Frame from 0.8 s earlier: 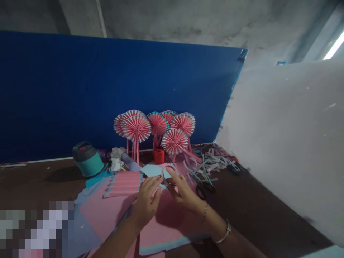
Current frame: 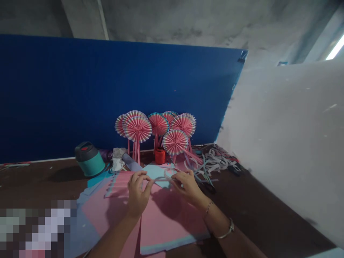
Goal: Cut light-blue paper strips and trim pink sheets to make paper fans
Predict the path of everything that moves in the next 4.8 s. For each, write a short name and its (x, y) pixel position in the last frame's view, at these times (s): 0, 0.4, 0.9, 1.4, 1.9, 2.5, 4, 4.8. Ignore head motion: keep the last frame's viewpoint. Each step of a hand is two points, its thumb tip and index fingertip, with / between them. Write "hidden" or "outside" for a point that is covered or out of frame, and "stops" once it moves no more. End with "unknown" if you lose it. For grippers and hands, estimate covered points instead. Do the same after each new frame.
white tape roll: (171, 175) (178, 169) (181, 165) (180, 166) (181, 166) stops
left hand: (150, 179)/(150, 182) (142, 174)/(142, 177) (134, 178)/(134, 180) (132, 179)/(132, 181) stops
right hand: (171, 180)/(173, 184) (180, 174)/(176, 175) (182, 173)/(177, 173) (183, 174)/(176, 173) (184, 174)/(177, 172) (183, 172)/(179, 172) (185, 173)/(178, 171) (186, 172)/(179, 171)

